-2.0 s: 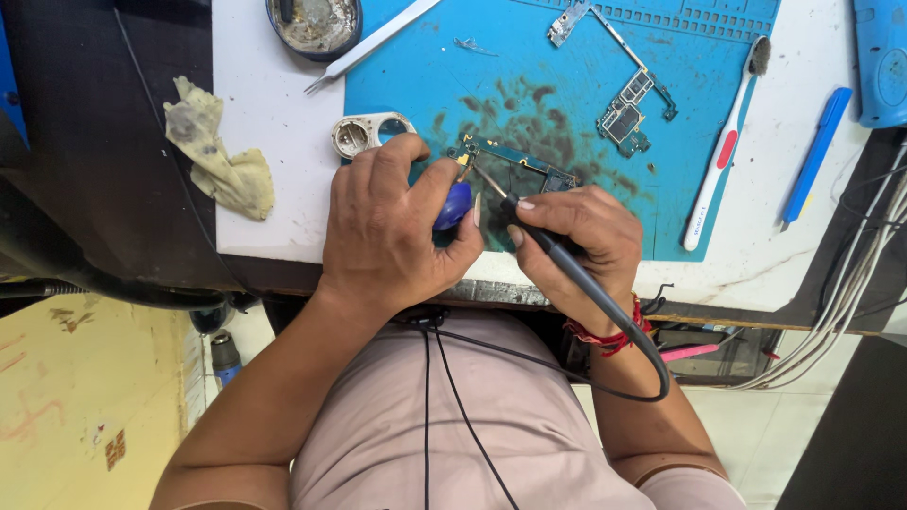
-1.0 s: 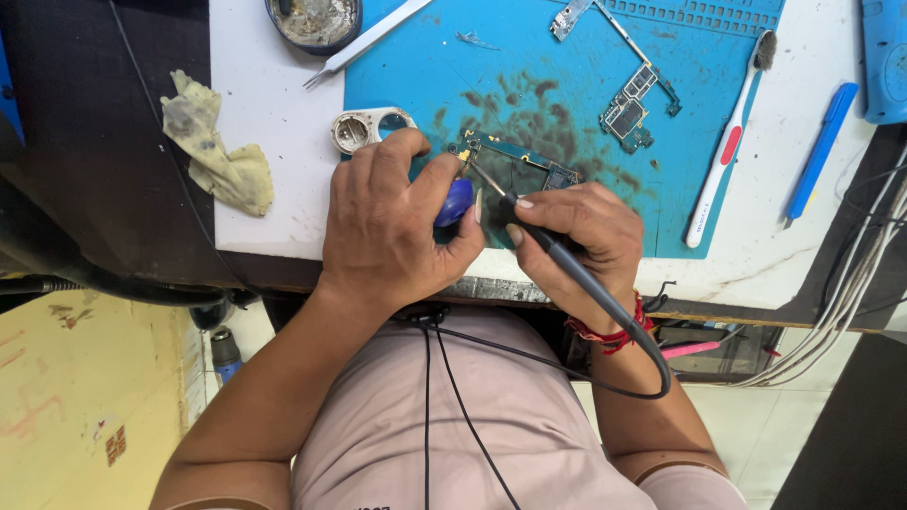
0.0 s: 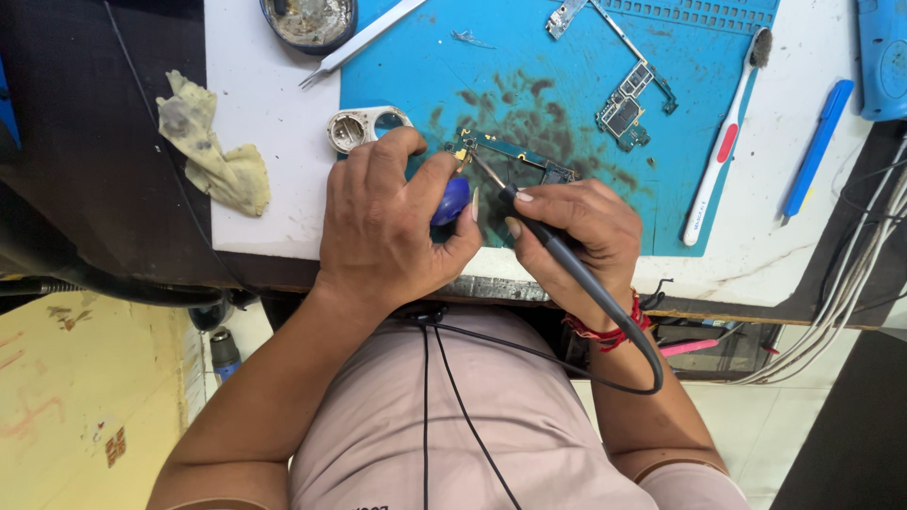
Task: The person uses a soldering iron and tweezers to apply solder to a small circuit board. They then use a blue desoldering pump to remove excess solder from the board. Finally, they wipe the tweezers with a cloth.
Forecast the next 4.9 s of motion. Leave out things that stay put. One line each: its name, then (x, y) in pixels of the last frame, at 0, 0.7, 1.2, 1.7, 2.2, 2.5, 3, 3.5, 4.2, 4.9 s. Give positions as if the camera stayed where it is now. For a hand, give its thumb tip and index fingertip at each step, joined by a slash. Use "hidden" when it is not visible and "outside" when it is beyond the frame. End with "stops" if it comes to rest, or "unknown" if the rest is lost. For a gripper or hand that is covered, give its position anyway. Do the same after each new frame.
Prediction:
dark-handled soldering iron: (548, 238) (550, 241) (548, 244) (548, 246) (548, 239) (548, 238) (550, 247) (559, 247) (602, 238) (614, 233)
round blue desoldering pump: (452, 198) (452, 201) (453, 200) (454, 199) (452, 199) (452, 200) (446, 202) (441, 204) (378, 95) hidden
right hand: (515, 224)/(523, 202) (517, 225)/(524, 205) (514, 225)/(522, 207) (511, 225)/(519, 209) (516, 224)/(522, 203) (516, 225)/(522, 204) (515, 228)/(521, 209) (524, 228)/(540, 209) (565, 212)/(575, 188) (581, 212)/(601, 179)

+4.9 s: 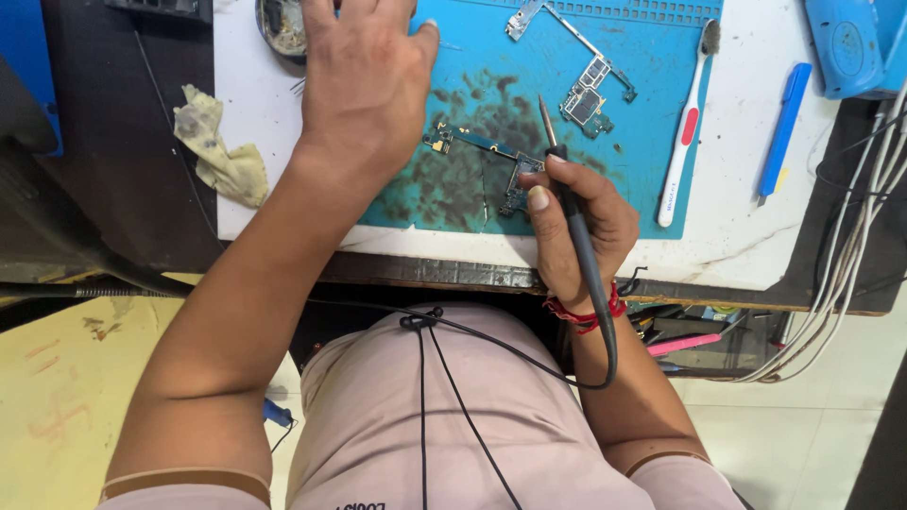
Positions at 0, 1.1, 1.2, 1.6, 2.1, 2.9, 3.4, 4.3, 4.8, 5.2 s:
dark-handled soldering iron: (572, 210) (562, 218) (560, 214) (553, 222) (557, 197) (524, 220) (523, 220) (523, 221) (524, 222) (537, 209)
narrow circuit board with gold contacts: (502, 149) (502, 149) (502, 149) (502, 149) (502, 149) (502, 149) (502, 149) (502, 149) (495, 148) (482, 141)
left hand: (422, 43)/(420, 37) (459, 251)/(485, 217) (473, 255)/(484, 221) (468, 241)/(471, 230) (427, 176)/(427, 161) (429, 180)/(428, 159) (430, 180)/(430, 159) (434, 185)/(434, 161) (442, 191)/(440, 169) (432, 170)/(428, 154)
right hand: (540, 193)/(555, 161) (514, 222)/(543, 187) (514, 223)/(546, 188) (510, 228)/(542, 195) (534, 185)/(552, 157) (496, 205)/(513, 193) (490, 204)/(507, 192) (491, 205)/(507, 192) (490, 204)/(507, 193) (510, 195)/(530, 181)

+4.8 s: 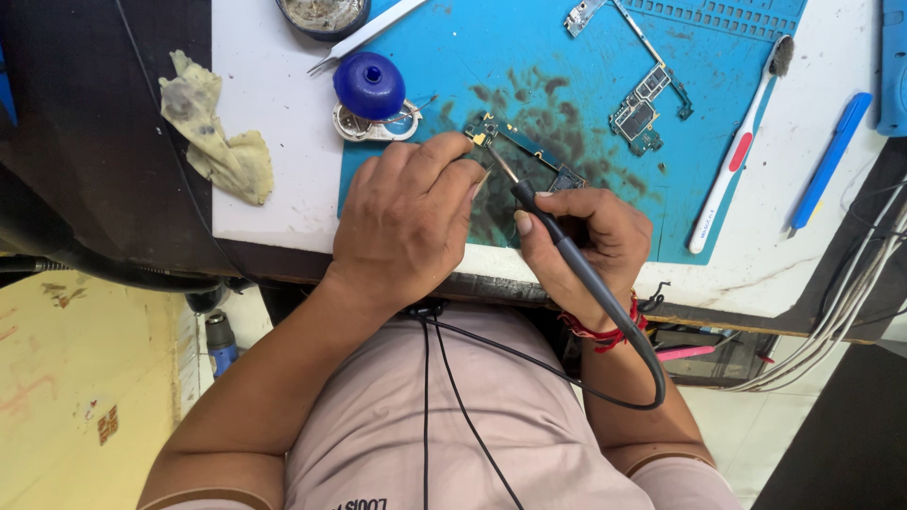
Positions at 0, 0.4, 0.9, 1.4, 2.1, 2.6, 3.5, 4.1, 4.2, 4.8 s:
dark-handled soldering iron: (560, 238) (577, 227) (565, 214) (559, 231) stops
left hand: (475, 195)/(477, 172) (470, 173)/(469, 156) (467, 166)/(473, 148) (468, 168)/(472, 148) (468, 172)/(472, 152) (466, 173)/(470, 157) (467, 174)/(470, 158) (469, 175)/(471, 156) stops
right hand: (524, 214)/(546, 204) (549, 207)/(575, 196) (533, 202)/(561, 183) (526, 213)/(547, 201) stops

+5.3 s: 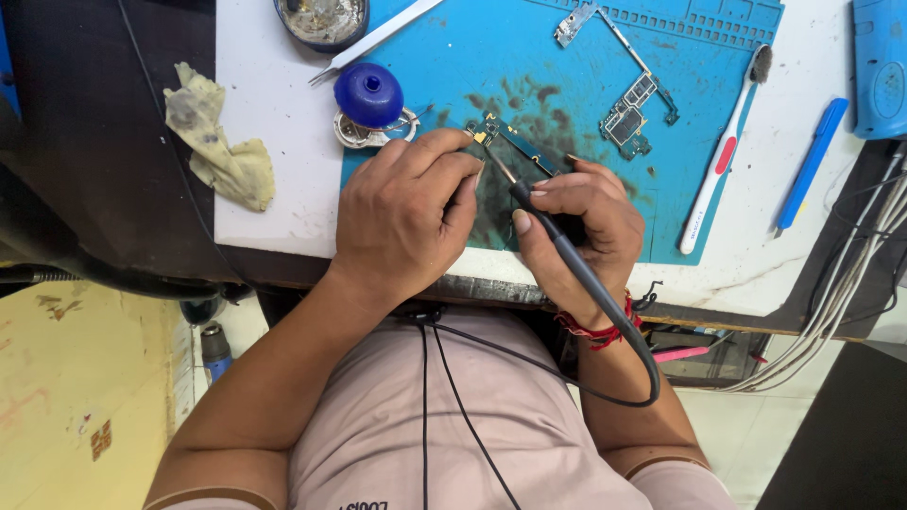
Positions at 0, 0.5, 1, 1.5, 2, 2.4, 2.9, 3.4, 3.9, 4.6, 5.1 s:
dark-handled soldering iron: (556, 235) (562, 212) (584, 227) (594, 232) (595, 234) (598, 236) (559, 249) (548, 249) stops
metal tweezers: (377, 34) (377, 34) (377, 34) hidden hidden hidden (378, 157) (394, 164) stops
narrow circuit board with gold contacts: (534, 157) (529, 158) (528, 180) (534, 181) (534, 181) (537, 183) (524, 169) stops
left hand: (472, 184)/(471, 168) (477, 175)/(478, 153) (453, 125)/(463, 98) (421, 18)/(410, 8) unknown
right hand: (526, 214)/(544, 203) (543, 182)/(555, 156) (543, 190)/(571, 163) (551, 193)/(582, 166) (553, 194)/(584, 167) (559, 195)/(586, 168) (528, 218)/(545, 211) (510, 222)/(527, 215) stops

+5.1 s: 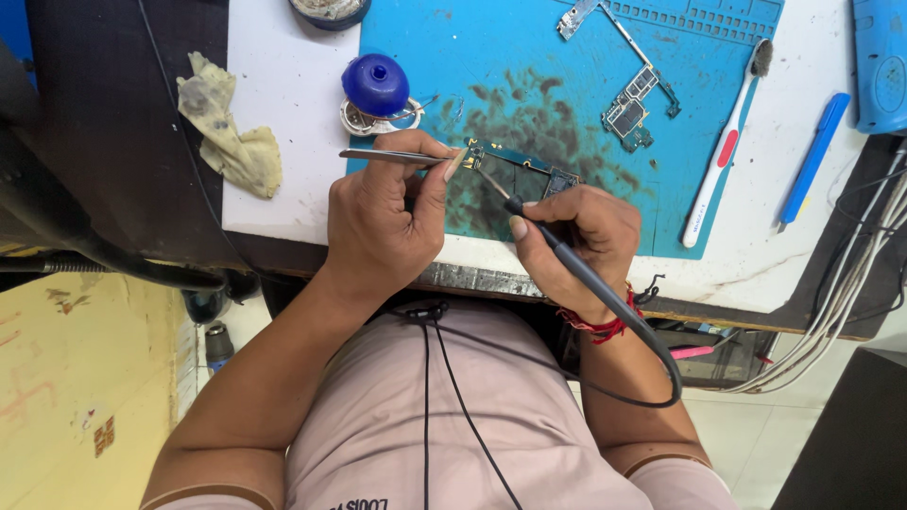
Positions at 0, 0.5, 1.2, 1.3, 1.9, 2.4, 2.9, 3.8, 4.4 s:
metal tweezers: (404, 157) (404, 156) (404, 157) (405, 157) (404, 156) (403, 155) outside outside (366, 161)
stained yellow cloth: (227, 135) (227, 135) (227, 135) (227, 135) (227, 135) (227, 135) (224, 135) (219, 135) (240, 149)
left hand: (451, 162)/(436, 147) (451, 162)/(435, 147) (451, 162)/(436, 147) (451, 161)/(436, 147) (451, 161)/(434, 147) (448, 162)/(434, 150) outside outside (427, 149)/(409, 141)

